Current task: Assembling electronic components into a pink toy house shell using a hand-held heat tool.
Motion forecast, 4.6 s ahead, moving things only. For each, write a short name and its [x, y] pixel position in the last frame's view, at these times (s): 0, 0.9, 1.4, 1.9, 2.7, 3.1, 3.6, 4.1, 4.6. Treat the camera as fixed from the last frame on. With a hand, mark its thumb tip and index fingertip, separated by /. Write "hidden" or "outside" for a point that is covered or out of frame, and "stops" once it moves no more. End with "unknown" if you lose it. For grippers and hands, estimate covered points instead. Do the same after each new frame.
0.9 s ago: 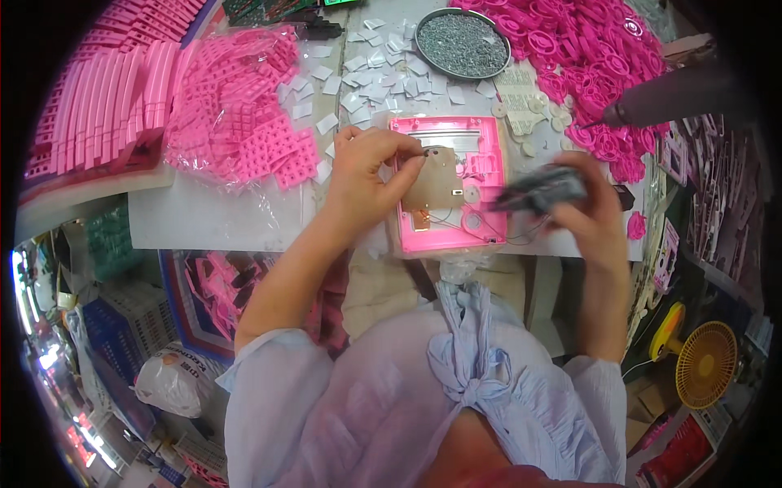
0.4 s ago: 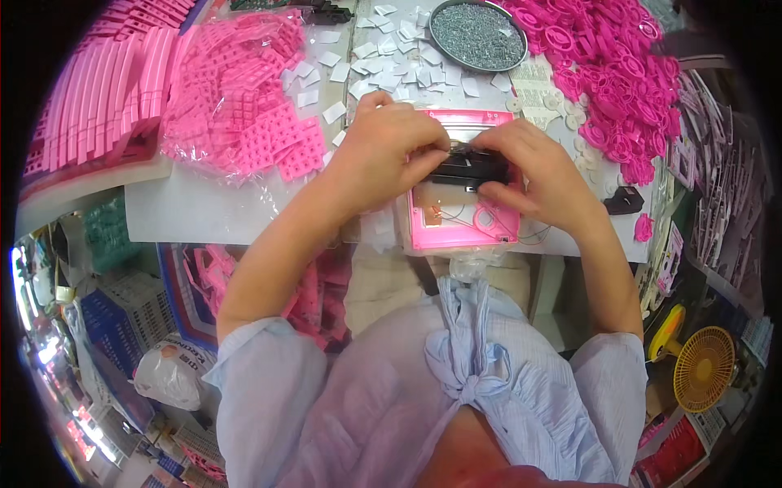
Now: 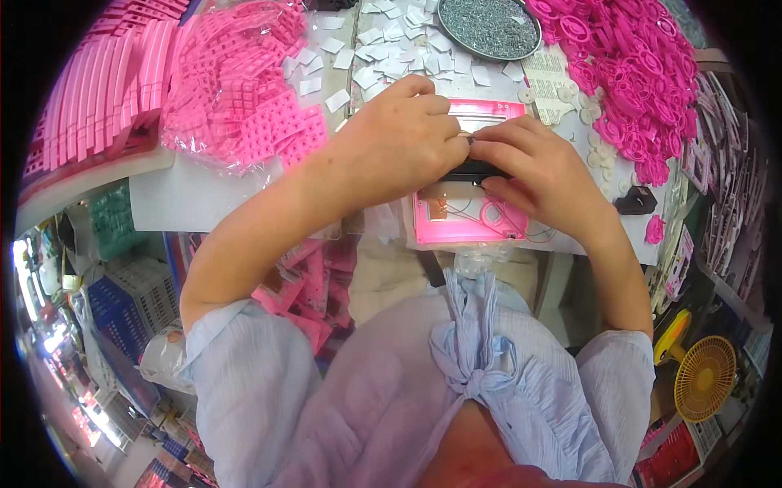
black plastic module: [470, 168] [472, 164] [472, 164] [472, 164] [471, 165] [467, 167] [464, 171] [475, 164] [469, 117]
gray electric screwdriver: [715, 118] [715, 118] [684, 65] [701, 133] [679, 188] [649, 186] [633, 214] outside hidden
left hand: [438, 158]/[451, 148] [480, 53]/[470, 48] [492, 35]/[482, 35] [518, 123]/[518, 110] [454, 182]/[446, 148] [455, 192]/[448, 152] [453, 198]/[447, 164] [455, 195]/[442, 144] [454, 178]/[443, 116]

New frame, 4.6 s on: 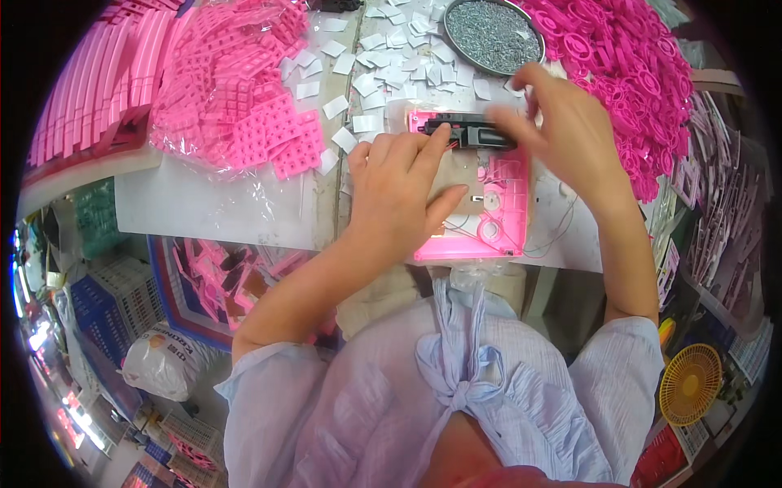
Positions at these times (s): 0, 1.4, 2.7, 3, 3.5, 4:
black plastic module: [470, 132] [495, 129] [495, 129] [495, 129] [486, 136] [496, 139]
gray electric screwdriver: hidden [672, 62] [709, 213] [706, 207] [642, 105] [675, 31]
pink toy house shell: [470, 187] [470, 187] [470, 187] [470, 187] [470, 187] [486, 177]
left hand: [451, 193]/[445, 130] [490, 28]/[479, 29] [508, 169]/[507, 164] [500, 179]/[502, 162] [468, 152]/[477, 128] [448, 165]/[473, 112]
right hand: [505, 110]/[523, 89] [627, 34]/[617, 6] [699, 210]/[703, 148] [683, 215]/[688, 151] [555, 86]/[563, 73] [664, 41]/[675, 26]

